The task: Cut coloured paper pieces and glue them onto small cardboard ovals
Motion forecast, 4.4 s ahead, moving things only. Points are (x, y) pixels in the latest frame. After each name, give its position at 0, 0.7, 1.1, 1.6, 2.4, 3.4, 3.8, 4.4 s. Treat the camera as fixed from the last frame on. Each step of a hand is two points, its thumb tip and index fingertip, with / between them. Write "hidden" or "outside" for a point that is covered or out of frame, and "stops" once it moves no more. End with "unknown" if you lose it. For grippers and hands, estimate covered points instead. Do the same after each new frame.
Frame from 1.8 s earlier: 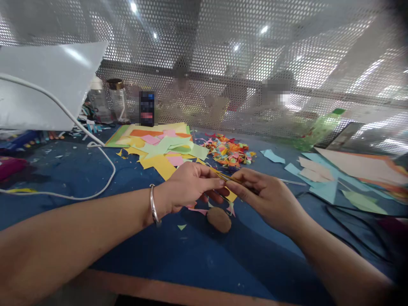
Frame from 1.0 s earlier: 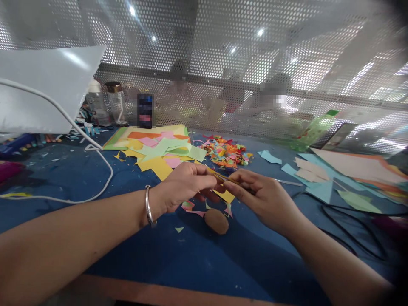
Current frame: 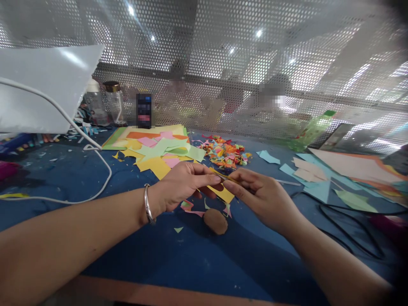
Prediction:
left hand: (223, 180)/(220, 187) (216, 169)/(212, 171) (215, 169)/(212, 172) (215, 170)/(211, 173) (217, 171)/(212, 174) (217, 175)/(215, 178) (217, 177)/(214, 182) (217, 179)/(214, 184)

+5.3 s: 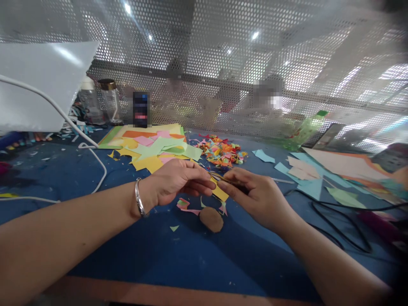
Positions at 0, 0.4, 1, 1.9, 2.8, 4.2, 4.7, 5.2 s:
dark-handled thread snips: (227, 181) (227, 182) (227, 184) (226, 184) (228, 184) (232, 187) stops
long yellow paper strip: (213, 177) (213, 177) (213, 179) (211, 179) (173, 196) (176, 205) stops
left hand: (214, 176)/(209, 181) (214, 177)/(209, 181) (213, 179)/(206, 182) (211, 179)/(206, 183) (178, 182)/(171, 185) (221, 169)/(215, 171) (212, 194)/(217, 195) (224, 183)/(224, 186)
right hand: (219, 184)/(224, 191) (218, 184)/(226, 193) (218, 185)/(224, 193) (217, 186)/(224, 194) (218, 185)/(224, 192) (225, 189)/(233, 192) (227, 190)/(236, 192) (230, 191)/(238, 193)

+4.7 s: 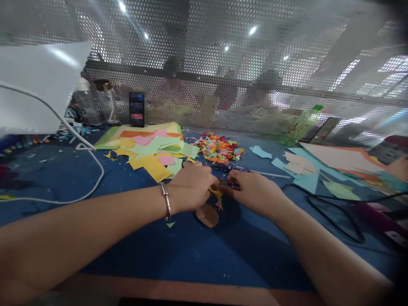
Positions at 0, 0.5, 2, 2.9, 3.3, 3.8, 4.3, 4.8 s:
dark-handled thread snips: (228, 184) (232, 184) hidden hidden hidden hidden (235, 198) (235, 198)
thin yellow paper sliver: hidden (213, 178) (200, 174) (210, 182) (210, 182) (210, 180) (202, 167) (204, 168)
left hand: (206, 191)/(212, 192) (218, 179)/(218, 182) (209, 185)/(207, 173) (216, 190)/(209, 171) (213, 192)/(211, 173) (214, 189)/(209, 171) (205, 171)/(198, 163) (206, 174)/(201, 164)
right hand: (222, 186)/(231, 188) (225, 187)/(233, 189) (210, 183)/(211, 186) (211, 183)/(216, 173) (210, 181)/(214, 175) (213, 179)/(217, 173) (224, 182)/(223, 184) (221, 182)/(221, 184)

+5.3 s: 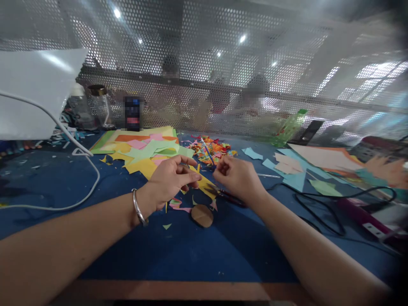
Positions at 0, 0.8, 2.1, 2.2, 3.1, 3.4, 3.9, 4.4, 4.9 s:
thin blue pen-like applicator: (210, 156) hidden (227, 179) (232, 171) (233, 158) (232, 159) (228, 161) stops
thin yellow paper sliver: (198, 169) (200, 172) (196, 166) (195, 166) (198, 174) (199, 174) (202, 175) (205, 179) (205, 178)
left hand: (201, 175)/(196, 166) (203, 179)/(201, 174) (200, 173)/(197, 170) (200, 172)/(195, 169) (205, 177)/(199, 170) (208, 178)/(200, 170) (201, 166)/(203, 176) (210, 175)/(204, 182) (212, 172)/(204, 182)
right hand: (216, 173)/(219, 175) (201, 174)/(204, 176) (219, 166)/(229, 174) (227, 160)/(234, 168) (236, 151)/(235, 156) (233, 153)/(233, 157) (232, 155)/(230, 159) (233, 155)/(231, 160) (229, 159)/(228, 168)

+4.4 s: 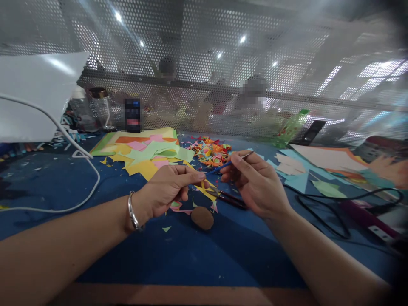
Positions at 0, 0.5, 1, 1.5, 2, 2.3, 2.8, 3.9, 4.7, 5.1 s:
thin blue pen-like applicator: (229, 163) (230, 165) (228, 170) (228, 174) (229, 176) (231, 176) stops
thin yellow paper sliver: (205, 181) (204, 180) (205, 184) (205, 185) (196, 180) (198, 181) (201, 183) (197, 182) (204, 186) (206, 187)
left hand: (209, 176)/(203, 184) (211, 174)/(204, 184) (209, 177)/(205, 187) (211, 184)/(206, 180) (211, 193)/(202, 182) (209, 189)/(201, 182) (204, 184)/(197, 185) (207, 200)/(203, 182) (211, 183)/(203, 191) (213, 185)/(204, 189)
right hand: (233, 157)/(231, 161) (228, 160)/(228, 169) (221, 166)/(223, 180) (219, 171)/(224, 184) (218, 177)/(220, 184) (219, 176)/(222, 184) (218, 179)/(221, 188) (217, 180)/(219, 188) (218, 180)/(222, 191) (220, 177)/(223, 191)

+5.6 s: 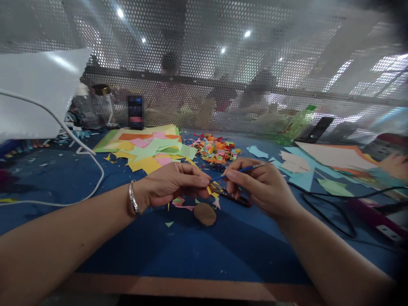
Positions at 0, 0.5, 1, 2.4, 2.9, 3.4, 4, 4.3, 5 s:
thin blue pen-like applicator: (237, 173) (237, 176) (238, 178) (236, 179) (238, 177) (237, 175) (239, 169) (253, 162) (229, 171)
thin yellow paper sliver: (210, 183) (210, 185) (199, 181) (205, 186) (204, 185) (203, 185) (203, 184) (198, 179) (196, 176)
left hand: (213, 182)/(208, 184) (214, 191)/(208, 184) (210, 195)/(204, 182) (208, 190)/(203, 185) (208, 187)/(202, 184) (207, 186)/(202, 183) (208, 180)/(201, 179) (202, 177)/(197, 175) (197, 172)/(195, 170)
right hand: (226, 172)/(228, 186) (223, 176)/(226, 187) (218, 180)/(225, 192) (216, 182)/(223, 192) (219, 178)/(226, 189) (220, 175)/(227, 187) (226, 168)/(231, 178) (240, 159)/(249, 170) (218, 180)/(228, 189)

